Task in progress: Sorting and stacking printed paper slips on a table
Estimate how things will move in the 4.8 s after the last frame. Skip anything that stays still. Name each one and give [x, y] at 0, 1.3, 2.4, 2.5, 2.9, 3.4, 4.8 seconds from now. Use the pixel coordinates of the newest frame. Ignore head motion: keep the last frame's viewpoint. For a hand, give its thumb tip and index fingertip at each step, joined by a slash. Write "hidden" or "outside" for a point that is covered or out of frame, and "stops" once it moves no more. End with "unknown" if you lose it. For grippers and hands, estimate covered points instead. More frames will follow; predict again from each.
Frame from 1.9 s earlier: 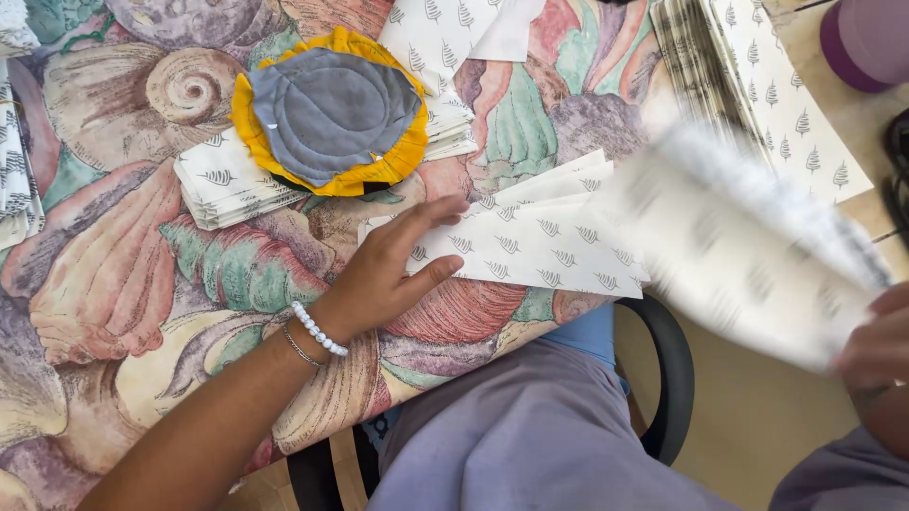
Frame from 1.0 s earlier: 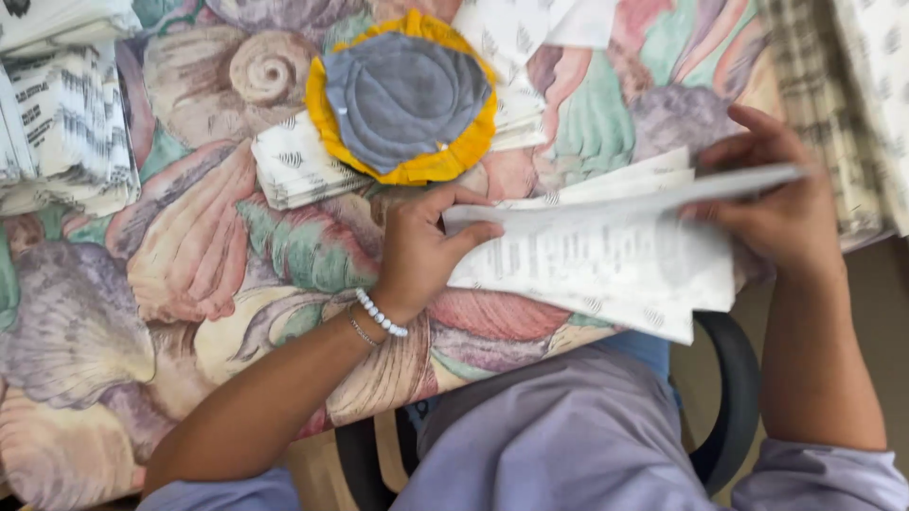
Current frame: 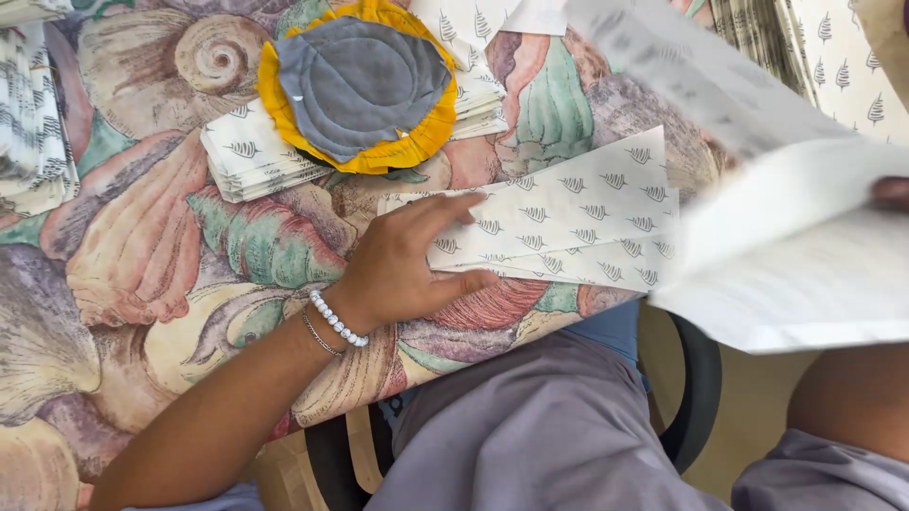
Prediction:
folded fern-print paper slips: hidden [689, 152] [625, 251] [610, 259] [580, 261] [580, 262] [524, 276]
left hand: [491, 270]/[484, 200] [508, 185]/[564, 136] [534, 216]/[540, 178] [531, 217]/[542, 174] [528, 239]/[532, 197] [515, 237]/[525, 198] [497, 238]/[533, 214]

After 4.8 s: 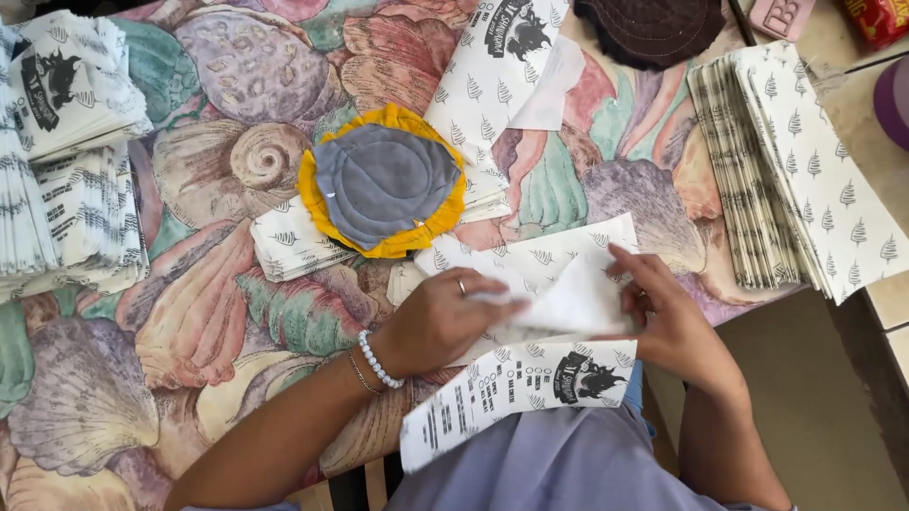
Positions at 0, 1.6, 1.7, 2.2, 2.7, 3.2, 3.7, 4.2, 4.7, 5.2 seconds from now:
fanned pile of fern-print paper slips: [525, 270] [525, 270] [525, 270] [525, 270] [525, 270] [525, 270] [544, 287] [539, 289] [528, 290] [531, 296]
folded fern-print paper slips: [525, 341] [714, 318] [693, 295] [624, 282] [564, 305] hidden hidden hidden hidden hidden
left hand: [499, 313]/[530, 295] [508, 309]/[528, 276] [514, 310]/[519, 243] [522, 317]/[538, 252] [526, 344]/[528, 294] [526, 336]/[552, 300] [529, 323]/[540, 273] [505, 316]/[535, 278] [510, 305]/[504, 302] [517, 372]/[517, 285]
right hand: [595, 350]/[610, 254] [896, 355]/[856, 308] [794, 305]/[779, 271] [681, 281]/[701, 239] [665, 400]/[621, 347] [794, 232]/[820, 207] [576, 340]/[581, 309] [546, 327]/[548, 304] [520, 307]/[522, 295] [566, 343]/[561, 317]

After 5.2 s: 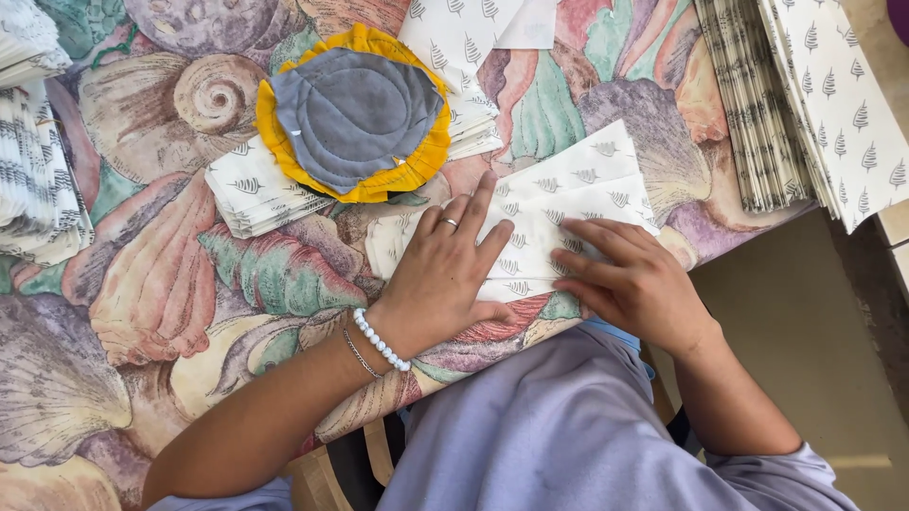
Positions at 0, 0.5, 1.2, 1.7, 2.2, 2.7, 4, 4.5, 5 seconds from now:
fanned pile of fern-print paper slips: [525, 227] [542, 239] [552, 236] stops
folded fern-print paper slips: hidden [851, 105] [831, 67] [715, 149] [579, 228] [605, 215] [720, 301] [673, 277] [726, 273]
left hand: [512, 319]/[507, 227] [505, 300]/[527, 232] [505, 279]/[525, 272] [499, 232]/[502, 179] [498, 242]/[517, 228] [504, 247]/[502, 202] [527, 301]/[507, 221] [480, 243]/[495, 249] [512, 287]/[504, 254]
right hand: [563, 285]/[556, 258] [553, 303]/[536, 176] [809, 132]/[811, 125] [768, 187]/[764, 182] [613, 222]/[635, 215] [680, 183]/[705, 158] [808, 214]/[822, 198] unknown

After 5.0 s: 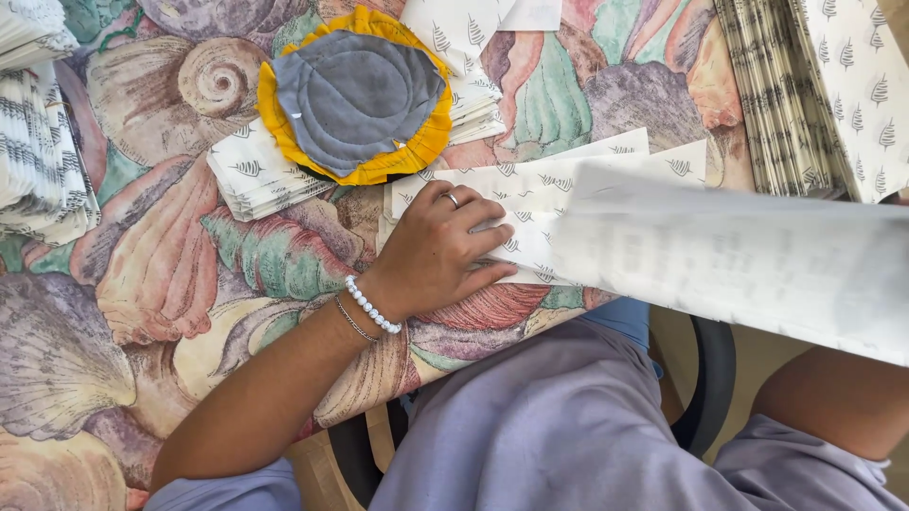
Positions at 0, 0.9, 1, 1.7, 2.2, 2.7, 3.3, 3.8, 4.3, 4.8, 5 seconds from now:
folded fern-print paper slips: [739, 263] [610, 231] [610, 231] hidden hidden hidden hidden hidden hidden hidden hidden
folded fern-print paper slips: hidden [866, 76] [866, 76] [648, 111] [564, 230] [586, 218] [597, 193] [761, 323] [644, 219] [697, 259] [655, 222]
left hand: [515, 268]/[507, 235] [510, 259]/[545, 234] [506, 250]/[540, 232] [515, 238]/[490, 127] [513, 274]/[523, 220] [492, 207]/[496, 195] [494, 201]/[483, 180] [514, 243]/[504, 226] [499, 233]/[517, 209] [517, 259]/[508, 224] [521, 261]/[505, 206]
right hand: [866, 199]/[839, 232] [776, 208]/[772, 162] [815, 158]/[866, 111] [701, 220]/[698, 215] [642, 243]/[698, 223] [720, 241]/[728, 99] [682, 174]/[714, 142] [862, 226]/[815, 188] [724, 185]/[732, 163] [902, 248]/[828, 205] [787, 201]/[741, 202]

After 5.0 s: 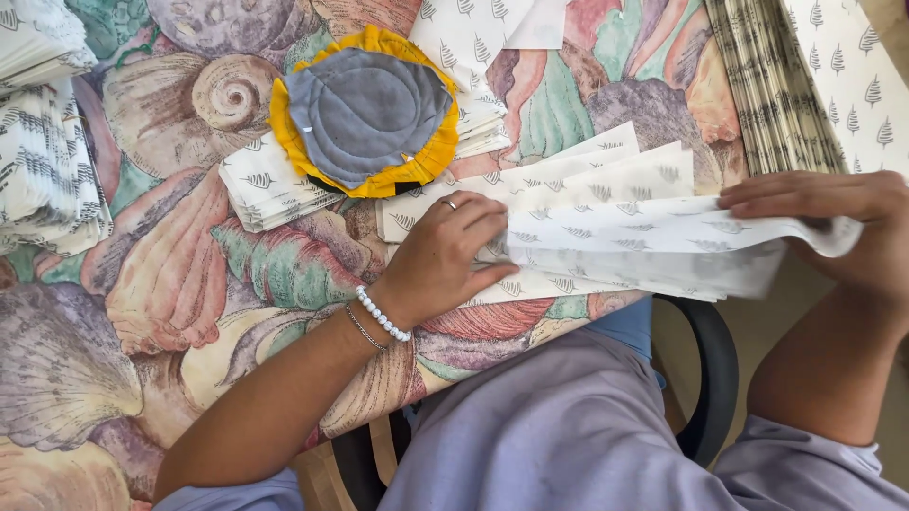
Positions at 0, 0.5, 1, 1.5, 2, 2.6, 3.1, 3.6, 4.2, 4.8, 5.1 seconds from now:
folded fern-print paper slips: [653, 238] [609, 258] [609, 258] hidden hidden hidden hidden hidden hidden hidden hidden
folded fern-print paper slips: [845, 78] [845, 78] [832, 83] [605, 214] [609, 228] [632, 227] [801, 247] [706, 217] [698, 108] [648, 223] [615, 237]
left hand: [523, 275]/[507, 222] [513, 259]/[518, 241] [520, 266]/[524, 194] [518, 257]/[526, 192] [504, 227]/[497, 225] [499, 240]/[506, 236] [520, 275]/[519, 231] [501, 244]/[512, 166] [517, 256]/[515, 247] [493, 240]/[497, 152] [485, 222]/[511, 194]
right hand: [781, 218]/[736, 218] [762, 240]/[773, 154] [866, 151]/[878, 140] [689, 259]/[673, 251] [701, 238]/[724, 165] [774, 209]/[803, 201] [890, 253]/[892, 243] [843, 218]/[876, 200] [709, 179]/[747, 159] [764, 219]/[754, 205] [697, 215]/[710, 193]

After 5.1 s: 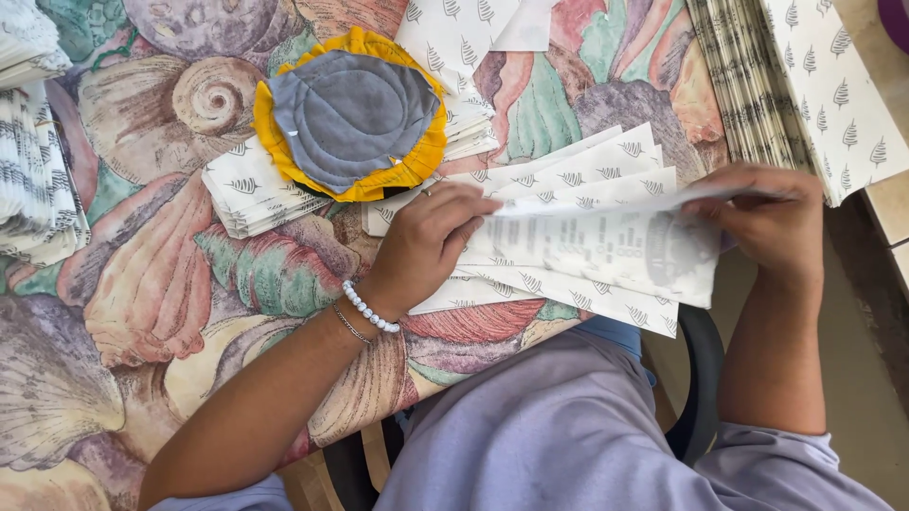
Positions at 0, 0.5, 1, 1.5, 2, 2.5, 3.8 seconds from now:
folded fern-print paper slips: [604, 238] [665, 247] [648, 236] [628, 224] [604, 234] hidden hidden
folded fern-print paper slips: hidden hidden [829, 83] [829, 83] [826, 63] [877, 87] [609, 226]
left hand: [474, 225]/[500, 197] [474, 226]/[500, 210] [502, 256]/[494, 241] [500, 251]/[521, 188] [502, 249]/[507, 253] [501, 246]/[521, 227] [481, 216]/[478, 202]
right hand: [683, 215]/[696, 193] [815, 219]/[789, 214] unknown

